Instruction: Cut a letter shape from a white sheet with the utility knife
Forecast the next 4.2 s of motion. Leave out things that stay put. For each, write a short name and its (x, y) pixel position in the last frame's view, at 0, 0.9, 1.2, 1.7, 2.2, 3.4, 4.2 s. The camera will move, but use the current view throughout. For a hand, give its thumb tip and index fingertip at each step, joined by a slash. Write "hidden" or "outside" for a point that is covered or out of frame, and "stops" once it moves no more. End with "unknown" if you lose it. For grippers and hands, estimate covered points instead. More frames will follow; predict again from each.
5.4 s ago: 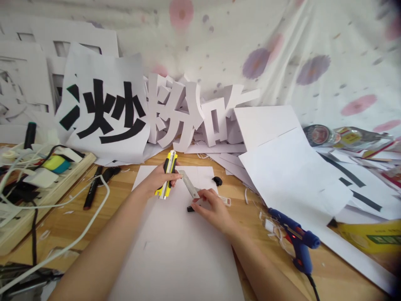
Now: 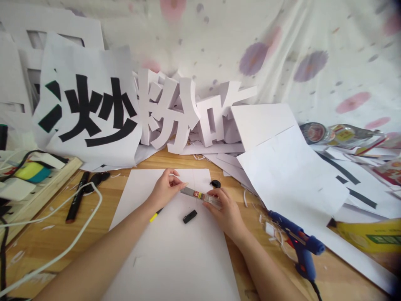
clear plastic blade case: (206, 197) (206, 196) (206, 195) (207, 203) (211, 204) (209, 205) (210, 208)
stack of spare metal blades: (189, 191) (190, 188) (190, 188) (190, 193) (192, 193) (196, 198) (193, 199)
left hand: (187, 183)/(178, 177) (186, 180)/(180, 174) (185, 180)/(177, 175) (188, 185)/(176, 180) (189, 184)/(182, 177) (195, 194)/(186, 185) (189, 185)/(179, 180)

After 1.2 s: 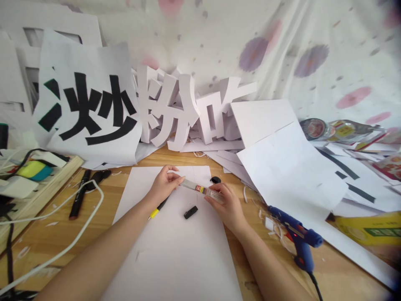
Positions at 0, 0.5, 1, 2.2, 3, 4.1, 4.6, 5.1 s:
clear plastic blade case: (206, 191) (207, 199) (211, 200) (209, 201) (210, 204) stops
stack of spare metal blades: (190, 185) (190, 190) (193, 190) (196, 195) (193, 195) (193, 196) stops
left hand: (185, 177)/(177, 172) (188, 181)/(176, 177) (189, 181)/(182, 174) (196, 190)/(186, 182) (190, 182)/(179, 177) (192, 183)/(184, 179) (188, 186)/(184, 176) (189, 185)/(183, 177)
right hand: (207, 195)/(209, 191) (202, 202)/(203, 193) (204, 198)/(205, 197) (201, 199)/(200, 191) (203, 193)/(204, 198) (200, 196)/(202, 199) (202, 194)/(201, 196) (200, 194)/(198, 196)

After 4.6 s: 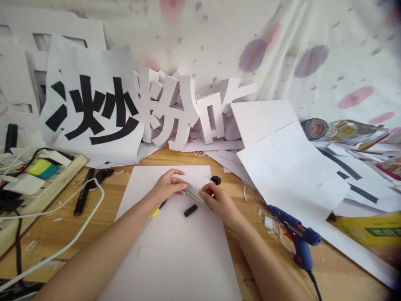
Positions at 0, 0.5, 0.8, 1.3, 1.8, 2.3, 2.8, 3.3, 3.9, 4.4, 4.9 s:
clear plastic blade case: (210, 203) (210, 204) hidden hidden hidden hidden hidden hidden hidden (222, 219) (225, 222)
left hand: (188, 184)/(184, 175) (189, 184)/(183, 175) (190, 187)/(183, 177) (190, 190)/(183, 180) (190, 186)/(179, 178) (190, 187)/(180, 179) (190, 189)/(181, 182) (189, 187)/(178, 181) (192, 188)/(183, 181) (187, 184)/(177, 177) (186, 184)/(176, 177)

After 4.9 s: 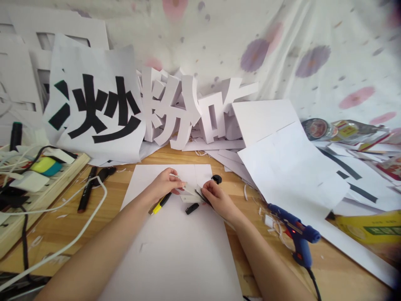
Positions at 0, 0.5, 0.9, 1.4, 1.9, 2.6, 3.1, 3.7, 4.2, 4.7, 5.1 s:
clear plastic blade case: (226, 220) (224, 219) (225, 220) (223, 216) (229, 224) (229, 213) (230, 202) (217, 192) (210, 190) (207, 193) (207, 193)
new metal knife blade: (190, 189) (191, 190) (181, 181) (157, 170) (163, 171) stops
stack of spare metal blades: (197, 197) (198, 201) (197, 202) (198, 198) (209, 182) (186, 173) (191, 173) (204, 166) (209, 171) (202, 181) (200, 187)
left hand: (188, 182)/(178, 175) (186, 182)/(177, 175) (171, 171)/(162, 165) (150, 169)/(143, 164) (201, 193)/(191, 185) (175, 163)/(161, 158) (177, 161)/(164, 154) (193, 149)/(173, 139) (201, 155)/(183, 142) (194, 169)/(183, 158) (191, 175)/(179, 168)
right hand: (202, 188)/(205, 193) (202, 188)/(205, 193) (202, 187)/(205, 192) (202, 185)/(207, 190) (217, 175)/(218, 181) (233, 171)/(234, 177) (240, 182)/(239, 185) (212, 195)/(224, 178) (206, 193)/(209, 181) (200, 195)/(202, 190) (200, 196)/(202, 191)

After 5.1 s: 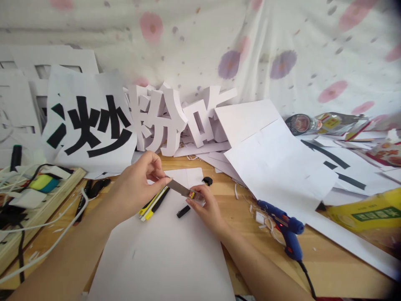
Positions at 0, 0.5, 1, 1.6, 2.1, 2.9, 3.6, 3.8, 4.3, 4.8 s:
clear plastic blade case: (195, 196) (194, 196) (194, 196) (201, 185) (198, 189) (199, 188) (198, 189) (199, 189) (202, 188) (219, 182)
stack of spare metal blades: (179, 188) (179, 190) (178, 191) (201, 180) hidden hidden hidden hidden hidden hidden
left hand: (170, 179)/(158, 173) (169, 181)/(155, 176) (168, 182)/(156, 176) (189, 181)/(196, 170) (194, 179)/(191, 170) (201, 176)/(193, 164) (199, 181)/(197, 167) (198, 180)/(198, 167) (210, 178)/(200, 164) (196, 182)/(198, 175)
right hand: (188, 198)/(190, 194) (189, 198)/(190, 194) (188, 199)/(189, 195) (196, 190)/(198, 185) (193, 193)/(196, 189) (193, 194)/(197, 188) (192, 194)/(196, 188) (192, 193)/(197, 188) (196, 190)/(201, 185) (214, 178)/(220, 177)

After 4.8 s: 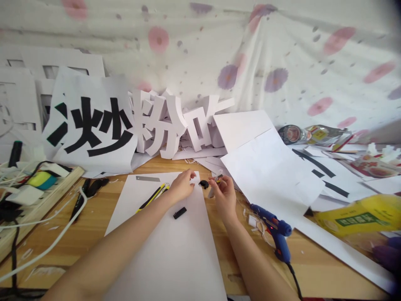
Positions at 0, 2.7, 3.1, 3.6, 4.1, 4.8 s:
new metal knife blade: (148, 178) (148, 178) (148, 178) (148, 178) (143, 179) (154, 173)
right hand: (211, 181)/(216, 180) (191, 196)/(190, 194) (183, 212)/(180, 204) (183, 196)/(181, 193) (140, 174)/(144, 172) (145, 163)/(150, 165)

